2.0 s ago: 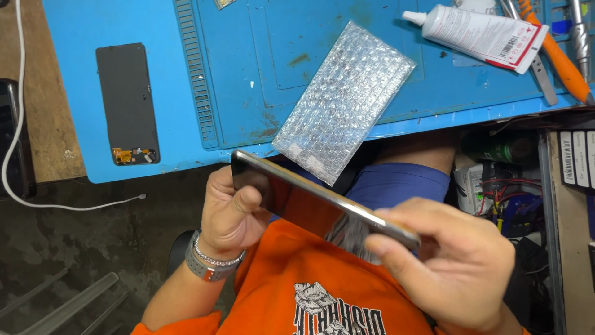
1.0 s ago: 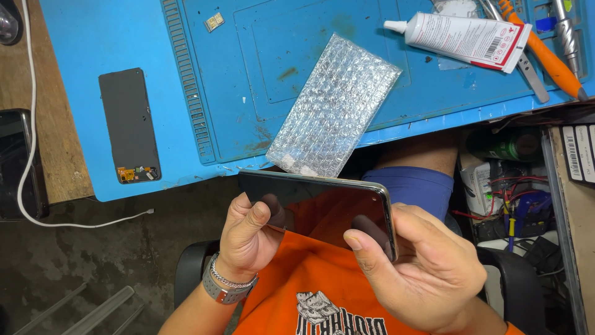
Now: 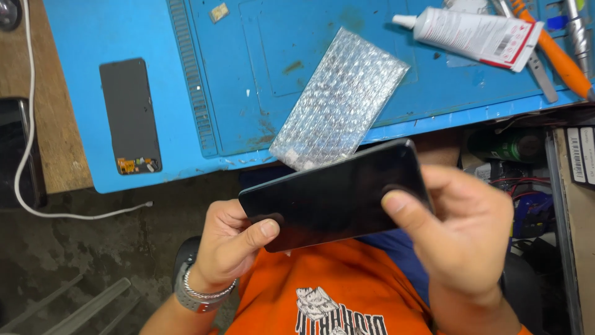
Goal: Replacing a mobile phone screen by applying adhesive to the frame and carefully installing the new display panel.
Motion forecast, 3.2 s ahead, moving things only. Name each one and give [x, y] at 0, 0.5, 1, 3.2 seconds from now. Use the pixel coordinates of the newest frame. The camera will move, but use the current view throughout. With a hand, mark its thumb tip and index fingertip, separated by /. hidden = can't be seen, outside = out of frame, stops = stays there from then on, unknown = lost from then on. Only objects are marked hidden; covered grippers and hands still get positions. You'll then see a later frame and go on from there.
smartphone with yellow back: [337, 197] [333, 194] [341, 185] [371, 71]
left hand: [273, 226]/[281, 218] [274, 215]/[283, 225] [282, 201]/[257, 225] [180, 156]/[180, 150]
right hand: [392, 198]/[396, 177] [391, 175]/[384, 153] [397, 166]/[386, 142] [371, 59]/[364, 28]

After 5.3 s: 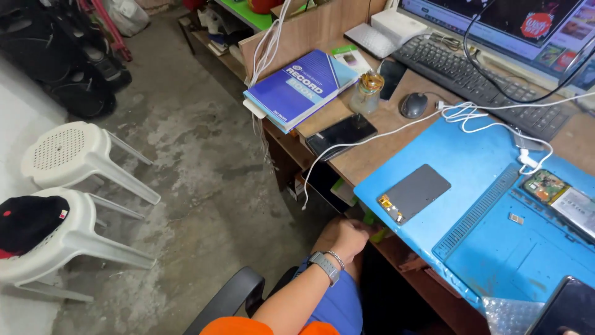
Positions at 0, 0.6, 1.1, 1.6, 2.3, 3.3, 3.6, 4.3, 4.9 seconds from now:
smartphone with yellow back: hidden hidden [450, 322] [446, 331] outside [474, 334] [477, 333] [475, 328] [477, 328]
left hand: [373, 233]/[375, 230] [369, 233]/[368, 239] [429, 294]/[436, 259] [465, 324]/[475, 289] outside outside/[500, 320] [501, 334]/[502, 317] stops

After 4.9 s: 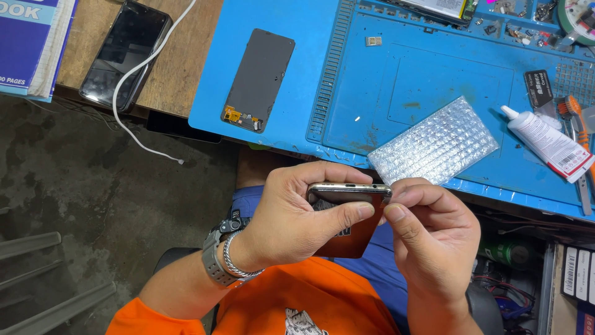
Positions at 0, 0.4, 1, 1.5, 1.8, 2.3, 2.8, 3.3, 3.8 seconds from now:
smartphone with yellow back: [348, 219] [347, 219] [354, 209] [353, 224] [354, 223] [359, 229] [367, 231] [367, 236] [375, 230]
left hand: [371, 211]/[370, 185] [371, 210]/[370, 185] [373, 205]/[372, 183] [369, 233]/[374, 211] [368, 242]/[373, 218] [374, 250]/[382, 228] [387, 252]/[392, 230] [370, 252]/[375, 246] [374, 256]/[386, 263]
right hand: [389, 208]/[398, 203] [386, 208]/[399, 202] [388, 199]/[401, 197] [400, 227]/[398, 226] [397, 236]/[395, 235] [402, 241]/[398, 238] [413, 238]/[403, 232] [399, 269]/[408, 261] [392, 270]/[405, 263]

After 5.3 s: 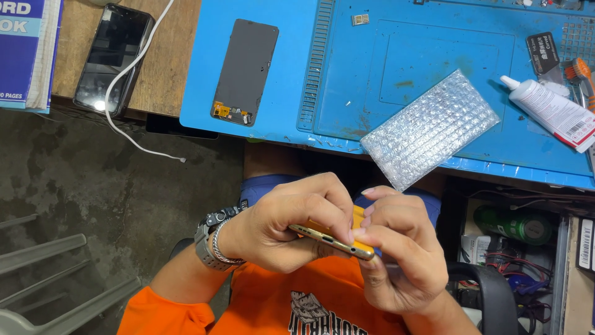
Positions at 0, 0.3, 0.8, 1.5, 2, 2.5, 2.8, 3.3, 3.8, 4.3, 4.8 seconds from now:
smartphone with yellow back: [335, 237] [326, 211] [330, 203] [378, 201] [379, 202] [379, 204] [376, 202] [368, 198] [367, 205] [341, 229] [340, 252]
left hand: [344, 243]/[347, 241] [346, 228]/[340, 208] [340, 196]/[335, 169] [238, 133]/[232, 123] [248, 125]/[252, 124] [253, 136]/[254, 133] [253, 140]/[254, 138] [251, 130]/[254, 140] [254, 133]/[251, 136] [292, 205]/[302, 168] [302, 261]/[334, 211]
right hand: [371, 256]/[357, 233] [344, 238]/[353, 212] [342, 226]/[344, 224] [386, 205]/[382, 187] [383, 206]/[385, 186] [383, 207]/[384, 188] [381, 205]/[382, 190] [376, 201]/[373, 187] [377, 205]/[370, 191] [346, 233]/[349, 239] [382, 254]/[362, 241]

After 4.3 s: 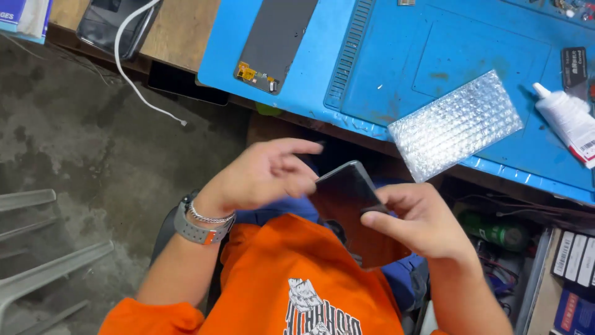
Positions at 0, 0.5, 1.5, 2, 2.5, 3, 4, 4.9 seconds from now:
smartphone with yellow back: [358, 214] [356, 237] [363, 206] [348, 146] [346, 141] stops
left hand: [312, 184]/[321, 149] [317, 242]/[351, 195] [341, 256]/[346, 235] [355, 187]/[354, 158] [353, 183]/[349, 163] [356, 174]/[355, 173] [365, 188]/[356, 172] [359, 183]/[352, 167]
right hand: [362, 219]/[365, 225] [399, 243]/[380, 228] [420, 192]/[425, 204] [412, 198]/[403, 200] [377, 199]/[373, 202] [378, 197]/[373, 201] [375, 195]/[371, 206] [367, 195]/[370, 198]

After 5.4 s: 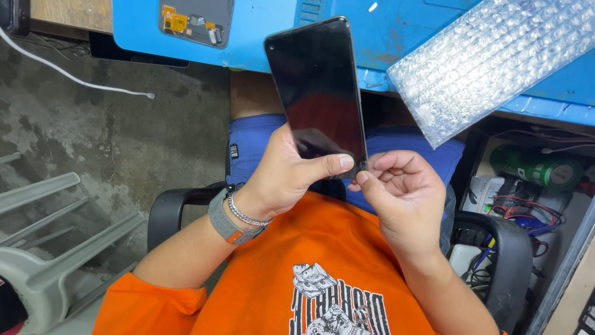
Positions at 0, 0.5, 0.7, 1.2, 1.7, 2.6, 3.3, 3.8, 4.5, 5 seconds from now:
smartphone with yellow back: [318, 100] [295, 108] [292, 127] [297, 134] [293, 132] [287, 109] [293, 129] [269, 213] [282, 302] [262, 299]
bubble wrap pouch: [488, 63] [488, 63] [488, 63] [488, 63] [488, 63] [488, 63] [488, 63] [526, 42] [588, 16] [588, 16]
left hand: [352, 161]/[340, 154] [354, 172]/[348, 170] [363, 183]/[382, 177] [350, 187]/[337, 161] [351, 187]/[335, 157] [359, 182]/[354, 176] [360, 204]/[370, 201] [319, 245]/[339, 213] [333, 278]/[346, 271] [305, 272]/[333, 269]
right hand: [359, 175]/[376, 168] [363, 201]/[388, 169] [365, 195]/[383, 181] [369, 202]/[385, 188] [363, 205]/[385, 184] [399, 186]/[400, 188] [396, 200]/[391, 210] [418, 160]/[423, 158] [395, 254]/[406, 257] [381, 274]/[385, 258]

